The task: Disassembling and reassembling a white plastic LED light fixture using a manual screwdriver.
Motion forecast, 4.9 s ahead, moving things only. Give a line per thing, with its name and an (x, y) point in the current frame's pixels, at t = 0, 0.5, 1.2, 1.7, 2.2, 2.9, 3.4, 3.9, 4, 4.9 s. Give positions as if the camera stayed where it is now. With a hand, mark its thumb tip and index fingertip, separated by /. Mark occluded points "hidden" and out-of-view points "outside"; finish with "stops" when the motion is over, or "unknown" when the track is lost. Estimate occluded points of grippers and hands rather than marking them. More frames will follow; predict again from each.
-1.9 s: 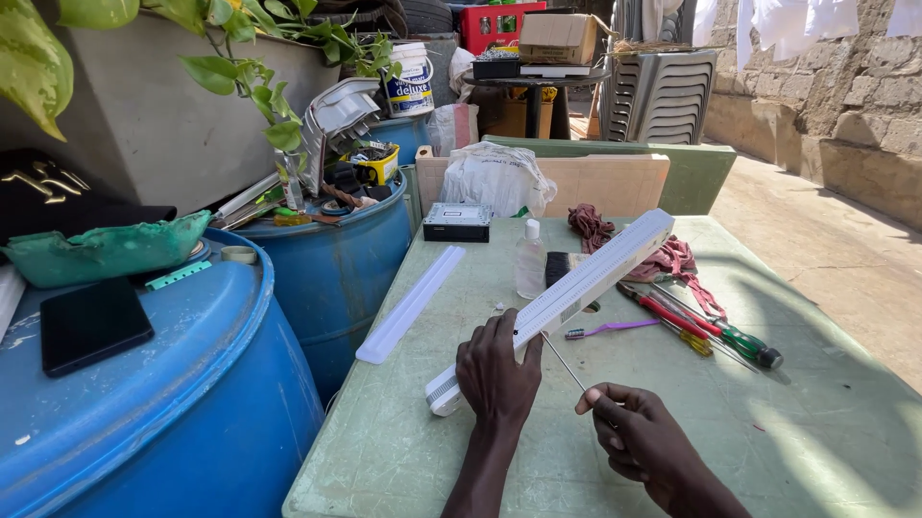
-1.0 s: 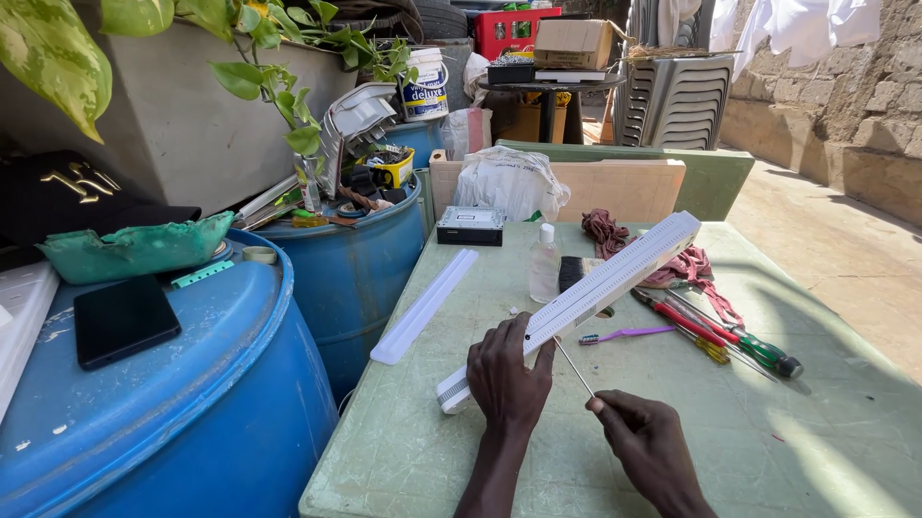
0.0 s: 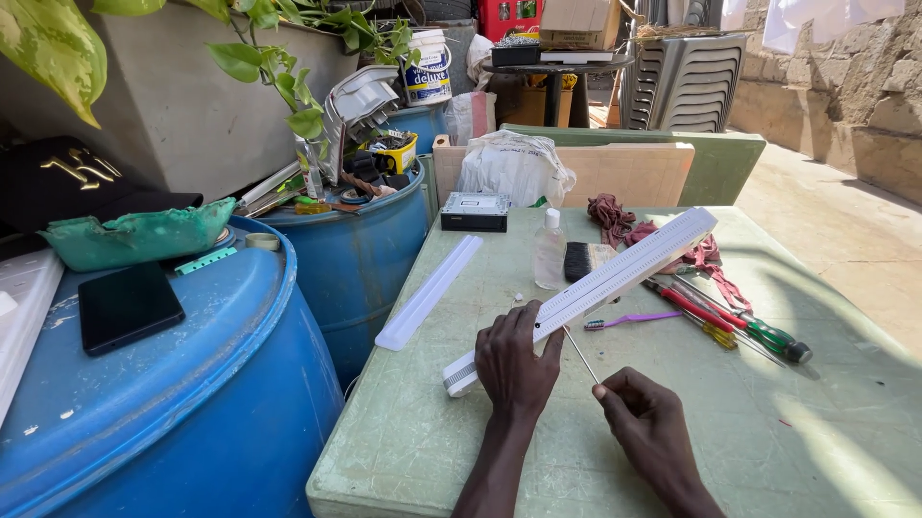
white LED light fixture: (582, 296) (586, 297) (587, 301) (585, 303) (594, 331) (588, 356) (581, 354) stops
red-handled screwdriver: (599, 384) (601, 381) (608, 384) (604, 380) (598, 419) (724, 405) (754, 416) (770, 395) (762, 393) (733, 395)
left hand: (561, 328)/(540, 303) (562, 329)/(542, 304) (565, 329)/(544, 306) (566, 331)/(546, 306) (576, 351)/(560, 322) (572, 359)/(571, 328) (657, 333)/(642, 328) (659, 346)/(641, 326) (660, 348)/(643, 325) (661, 354)/(645, 326)
right hand: (596, 387)/(601, 408) (597, 386)/(595, 401) (598, 387)/(595, 394) (604, 384)/(586, 382) (603, 440)/(591, 433) (732, 433)/(706, 411) (761, 445)/(750, 417) (783, 412)/(773, 409) (773, 406)/(761, 403) (741, 400)/(734, 416)

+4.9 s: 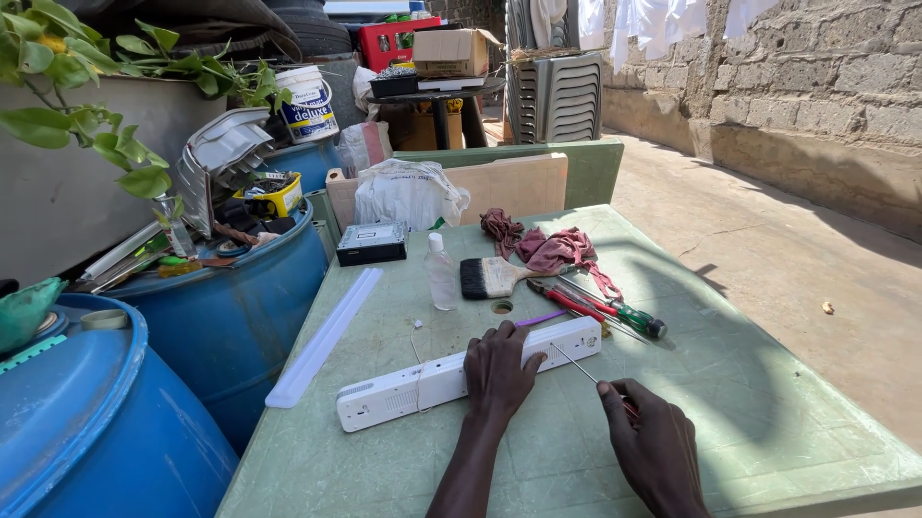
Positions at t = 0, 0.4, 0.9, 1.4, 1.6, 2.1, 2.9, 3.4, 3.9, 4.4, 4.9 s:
left hand: (544, 355)/(527, 332) (543, 355)/(529, 334) (544, 357)/(529, 334) (545, 356)/(530, 335) (544, 355)/(529, 334) (542, 354)/(527, 334) (543, 342)/(556, 343) (538, 342)/(560, 340) stops
right hand: (602, 386)/(603, 401) (615, 386)/(594, 421) (606, 399)/(584, 412) (599, 393)/(589, 403) (595, 401)/(607, 406) (598, 393)/(590, 395) (580, 375)/(594, 374) (622, 385)/(641, 426) (611, 406)/(628, 382) (620, 409)/(621, 393) (615, 407)/(617, 400)

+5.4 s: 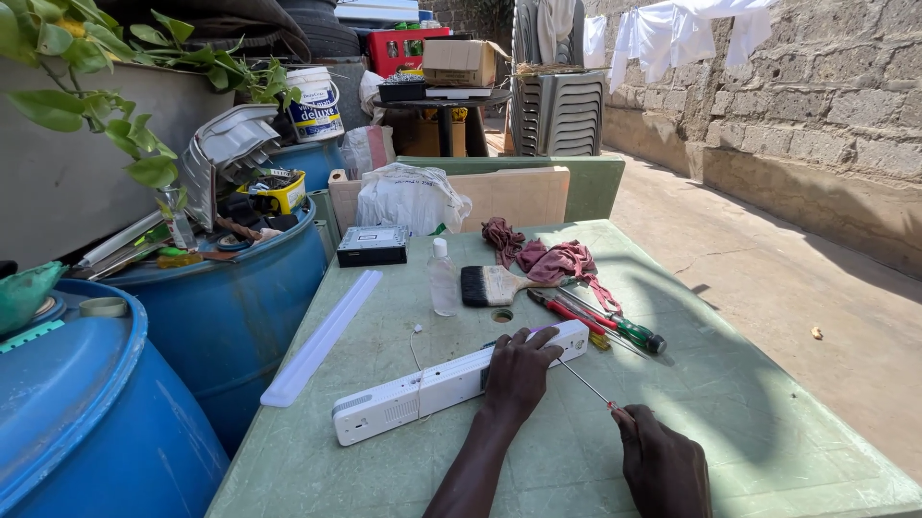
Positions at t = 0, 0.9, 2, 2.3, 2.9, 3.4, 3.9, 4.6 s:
red-handled screwdriver: (606, 401) (610, 404) (591, 395) (594, 394) (584, 389) (591, 390) (584, 389) (616, 402)
left hand: (537, 359)/(561, 352) (545, 355)/(537, 332) (537, 360)/(523, 338) (527, 368)/(520, 326) (519, 363)/(500, 356) (516, 382)/(495, 336) (514, 370)/(504, 343) (511, 366)/(497, 353)
right hand: (619, 417)/(625, 423) (603, 417)/(620, 410) (598, 397)/(582, 404) (597, 405)/(598, 407) (591, 402)/(586, 404) (592, 399)/(597, 398) (583, 391)/(569, 397) (635, 420)/(612, 405)

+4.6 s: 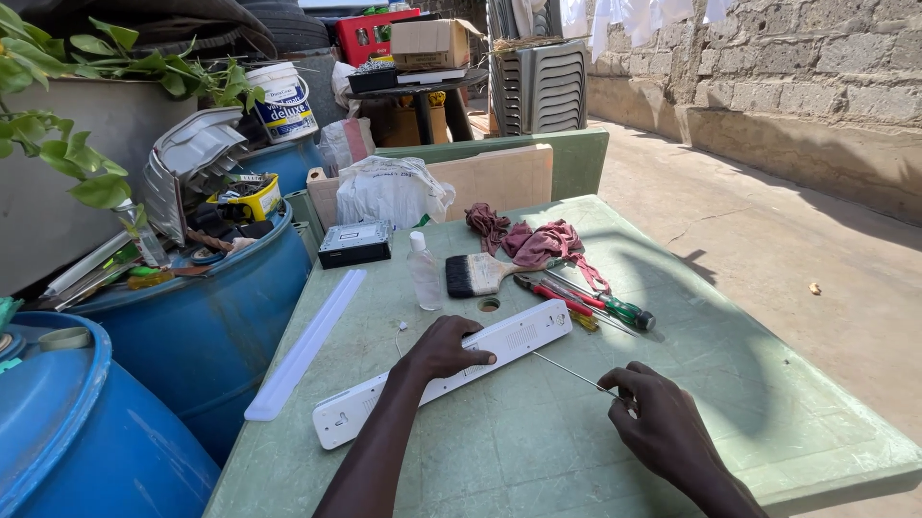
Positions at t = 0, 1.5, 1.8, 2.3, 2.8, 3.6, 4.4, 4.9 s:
red-handled screwdriver: (602, 388) (589, 370) (576, 384) (567, 387) (570, 385) (571, 384) (571, 387) (564, 388)
left hand: (496, 359)/(481, 346) (497, 370)/(487, 367) (496, 371)/(466, 363) (493, 373)/(464, 366) (493, 372)/(462, 362) (492, 370)/(458, 359) (492, 371)/(464, 364) (491, 371)/(482, 365)
right hand: (623, 405)/(599, 392) (598, 377)/(582, 369) (583, 403)/(581, 393) (562, 391)/(584, 394) (571, 388)/(604, 412) (567, 391)/(593, 399) (586, 407)/(585, 398) (563, 397)/(588, 409)

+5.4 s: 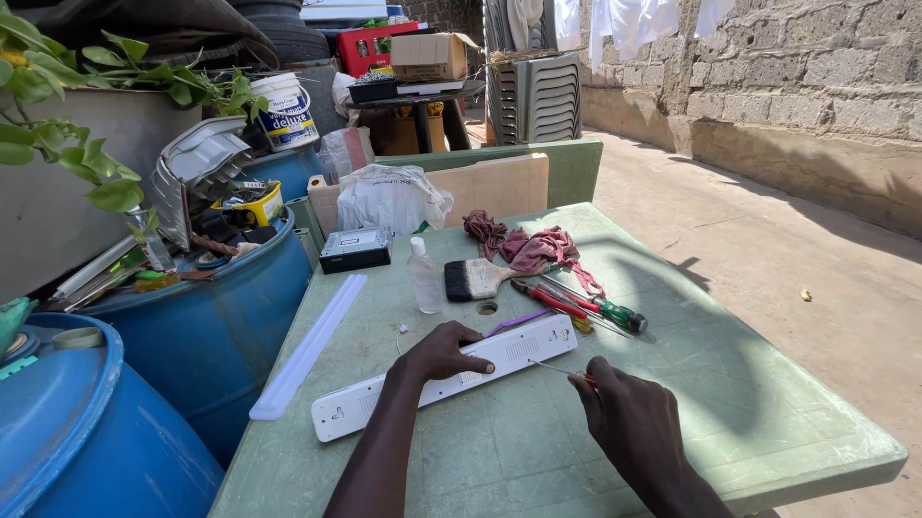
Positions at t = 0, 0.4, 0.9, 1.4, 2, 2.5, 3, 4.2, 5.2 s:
white LED light fixture: (448, 376) (448, 374) (448, 374) (448, 374) (448, 374) (448, 374) (448, 376) (468, 413) (486, 404)
red-handled screwdriver: (579, 376) (620, 361) (633, 345) (630, 346) (622, 329) (620, 320) (619, 330) (617, 355) (582, 351)
left hand: (495, 369)/(475, 366) (496, 366)/(497, 356) (497, 367)/(497, 357) (499, 368)/(497, 361) (498, 364)/(503, 352) (504, 368)/(497, 341) (498, 368)/(496, 364) (503, 423)/(511, 390) (378, 459)/(370, 408)
right hand: (574, 379)/(598, 392) (623, 368)/(628, 363) (638, 352)/(635, 344) (634, 354)/(631, 345) (617, 334)/(637, 349) (615, 321)/(639, 339) (614, 329)/(645, 358) (622, 358)/(638, 367) (592, 386)/(571, 351)

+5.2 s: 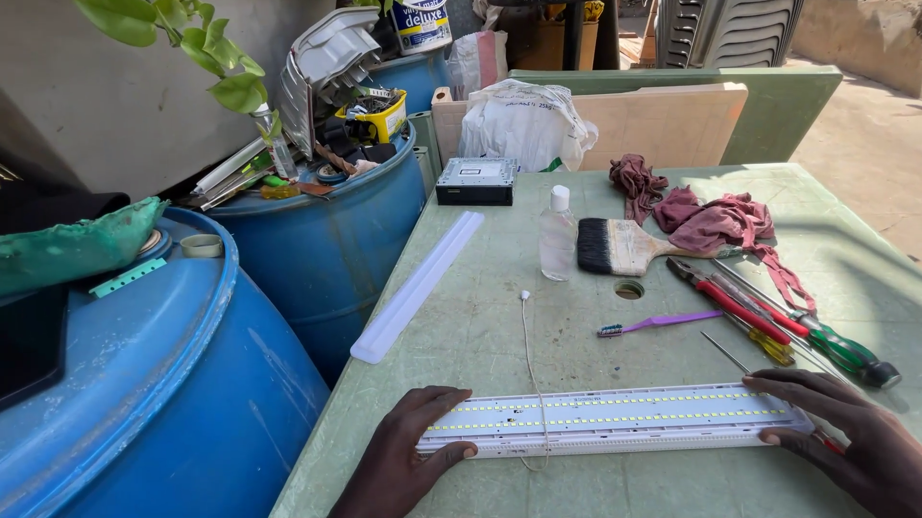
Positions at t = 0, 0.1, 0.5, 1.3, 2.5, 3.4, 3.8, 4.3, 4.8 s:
white LED light fixture: (612, 420) (616, 417) (617, 416) (620, 424) (584, 389) (600, 415) (604, 410) (553, 432) (553, 432)
long translucent diffuser cover: (422, 282) (422, 282) (422, 282) (422, 282) (422, 282) (427, 279) (403, 296) (560, 373) (636, 366)
thin white pull cord: (534, 380) (534, 380) (546, 367) (381, 501) (441, 490) (395, 483) stops
left hand: (471, 451)/(470, 387) (496, 444)/(484, 391) (544, 380)/(545, 390) (387, 413)/(410, 418) (436, 456)/(447, 450) (400, 347)/(361, 318) (360, 356)/(337, 342) (384, 450)/(384, 398) (469, 403)/(476, 337)
right hand: (769, 437)/(746, 380) (765, 441)/(746, 378) (789, 428)/(769, 370) (770, 433)/(755, 372) (614, 385)/(591, 372) (616, 439)/(594, 388) (615, 434)/(598, 383) (594, 413)/(555, 326) (704, 389)/(655, 330)

